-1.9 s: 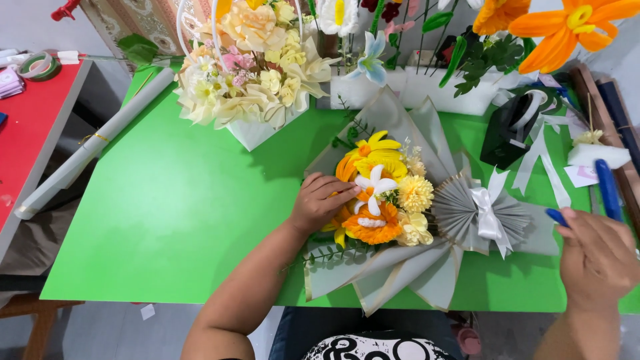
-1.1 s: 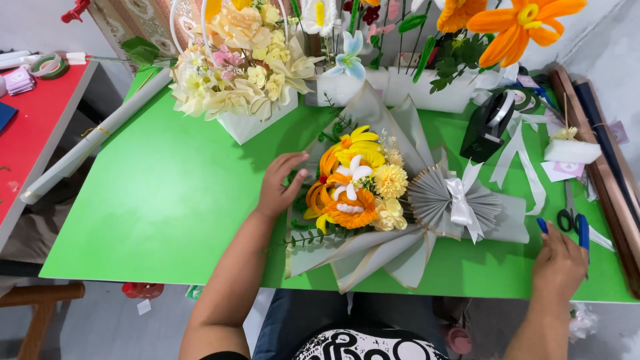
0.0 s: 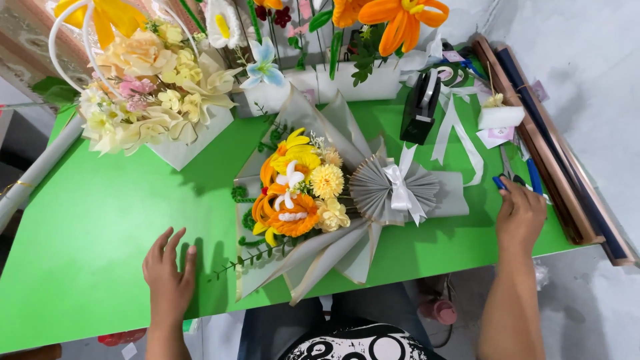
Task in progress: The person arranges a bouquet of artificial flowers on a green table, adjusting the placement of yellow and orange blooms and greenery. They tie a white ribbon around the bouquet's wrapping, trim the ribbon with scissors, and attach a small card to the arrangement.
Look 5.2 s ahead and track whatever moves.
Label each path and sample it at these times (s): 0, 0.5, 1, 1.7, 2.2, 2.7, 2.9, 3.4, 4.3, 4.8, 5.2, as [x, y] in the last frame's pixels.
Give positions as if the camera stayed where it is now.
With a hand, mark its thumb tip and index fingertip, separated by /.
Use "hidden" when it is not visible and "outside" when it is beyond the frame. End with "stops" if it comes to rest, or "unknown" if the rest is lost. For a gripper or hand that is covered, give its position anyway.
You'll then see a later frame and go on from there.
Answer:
blue-handled pliers: [520, 184] [510, 155] [519, 165] stops
small lilac printed card: [484, 91] [484, 91] [484, 91] [484, 91] hidden hidden hidden [509, 50] [184, 312] [178, 286] [181, 280]
white foam block with small flower: [501, 117] [501, 117] [501, 117] [501, 117] [501, 117] [501, 117] [501, 117] [501, 117] [501, 117] [513, 114] [522, 108]
loose white ribbon strip: [453, 122] [453, 122] [453, 122] [453, 122] [453, 122] [453, 122] [453, 122] [453, 122] [453, 122] [458, 107] [469, 107]
left hand: [192, 250]/[184, 231] [202, 256]/[195, 241] [201, 256]/[193, 242] [199, 259]/[196, 249] [180, 269]/[183, 267] [181, 269]/[185, 267] [180, 268]/[184, 267] [174, 271]/[179, 268] [182, 314]/[177, 313] [173, 289]/[172, 294] [181, 284]/[179, 287]
right hand: [508, 189]/[504, 179] [505, 160]/[494, 150] [460, 175]/[460, 157] [467, 141]/[468, 129] [502, 89]/[496, 86] [461, 79]/[462, 72] [458, 78]/[462, 71] [524, 53]/[526, 45] [464, 146]/[463, 141] [476, 141]/[462, 132] [438, 120]/[434, 106]

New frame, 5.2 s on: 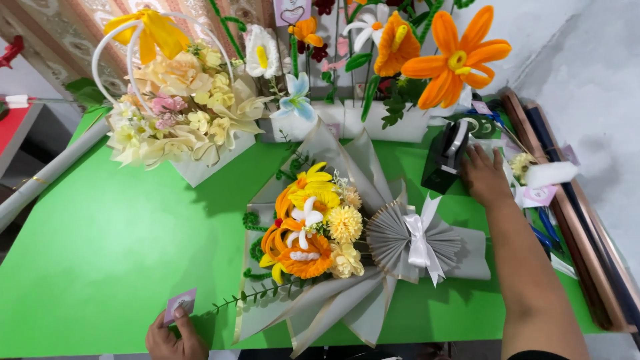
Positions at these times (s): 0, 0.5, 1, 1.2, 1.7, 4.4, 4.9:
small lilac printed card: [180, 305] [186, 295] [196, 292] [197, 293] [197, 292] hidden [308, 220]
left hand: [179, 311]/[176, 313] [185, 301]/[179, 301] [194, 297]/[190, 294] [195, 298]/[192, 294] [195, 297]/[194, 295] outside [310, 228]/[299, 216]
right hand: [463, 171]/[461, 155] [494, 152]/[492, 145] [461, 159]/[462, 164] [455, 155]/[453, 162] [457, 168]/[456, 169] [599, 359]/[508, 341] [371, 247]/[366, 241]

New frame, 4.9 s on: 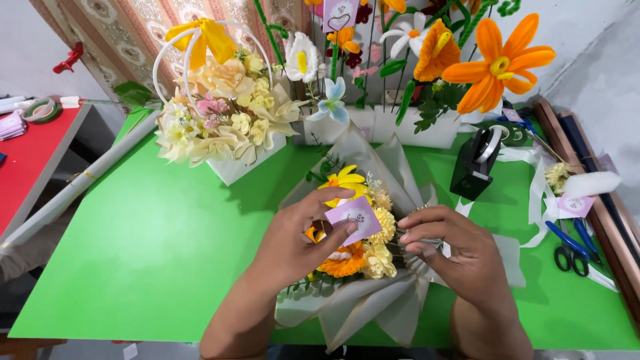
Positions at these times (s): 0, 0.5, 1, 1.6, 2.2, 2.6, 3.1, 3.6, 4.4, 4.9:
small lilac printed card: [353, 220] [364, 249] [368, 252] [372, 233] [373, 237] [366, 233] [374, 243] [376, 245] [374, 225] [381, 236]
left hand: [352, 228]/[342, 217] [352, 247]/[359, 247] [353, 252]/[366, 261] [362, 253]/[376, 239] [371, 258]/[377, 245] [379, 259]/[369, 240] [375, 259]/[373, 254] [373, 260]/[368, 257] [355, 233]/[365, 229] [368, 251]/[366, 248]
right hand: [410, 248]/[404, 243] [408, 233]/[403, 222] [391, 261]/[405, 196] [400, 252]/[404, 224] [390, 259]/[381, 254] [402, 250]/[380, 235] [399, 246]/[388, 228] [398, 234]/[406, 222] [465, 248]/[477, 238] [469, 252]/[473, 245]

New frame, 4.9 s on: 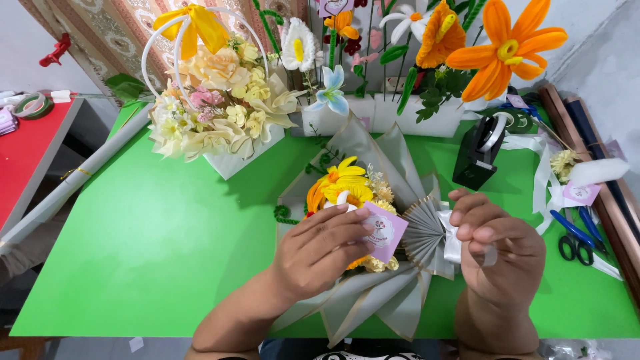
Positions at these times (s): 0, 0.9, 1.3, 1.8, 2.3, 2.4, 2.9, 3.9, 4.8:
small lilac printed card: [381, 231] [376, 239] [380, 238] [379, 235] [370, 221] [370, 222] [368, 231] [369, 226] [384, 230]
left hand: [368, 248]/[365, 244] [376, 255]/[367, 219] [379, 254]/[370, 224] [366, 239]/[369, 224] [356, 231]/[359, 217] [356, 231]/[356, 215] [355, 227]/[355, 211] [356, 223]/[360, 209] [375, 251]/[362, 210]
right hand: [473, 247]/[477, 240] [393, 238]/[391, 228] [393, 233]/[398, 222] [387, 233]/[407, 191] [383, 240]/[383, 224] [379, 241]/[380, 230] [387, 243]/[375, 241] [368, 256]/[371, 246] [394, 230]/[402, 217]

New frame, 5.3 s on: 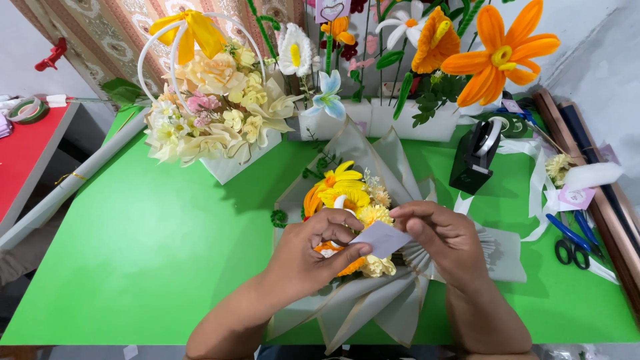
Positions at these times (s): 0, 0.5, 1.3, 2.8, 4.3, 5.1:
small lilac printed card: [381, 239] [387, 243] [391, 240] [379, 235] [381, 241] [431, 225]
left hand: [367, 251]/[360, 231] [373, 258]/[367, 243] [369, 251]/[370, 231] [369, 250]/[360, 224] [366, 254]/[358, 236] [292, 338]/[283, 320]
right hand: [407, 230]/[394, 218] [401, 229]/[397, 221] [400, 279]/[391, 209] [389, 241]/[393, 220] [394, 248]/[398, 225] [448, 221]/[462, 208]

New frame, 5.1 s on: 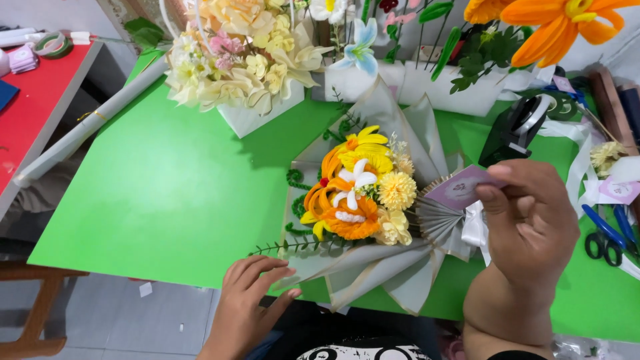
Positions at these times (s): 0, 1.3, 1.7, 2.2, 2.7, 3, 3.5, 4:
yellow and orange bouquet in grey wrap: [393, 204] [393, 204] [391, 209] [389, 213] [386, 212] [385, 214] [382, 213] [380, 210]
left hand: [300, 290]/[292, 271] [299, 277]/[306, 273] [287, 266]/[297, 268] [333, 322]/[334, 308] [342, 318]/[334, 324] [355, 327]/[342, 323] [367, 333]/[352, 342] outside/[346, 333]
right hand: [484, 186]/[503, 171] [370, 307]/[366, 285] [379, 306]/[377, 303] [445, 341]/[453, 334] [435, 324]/[423, 321] [454, 280]/[454, 257] [455, 254]/[445, 233] [455, 262]/[450, 235]

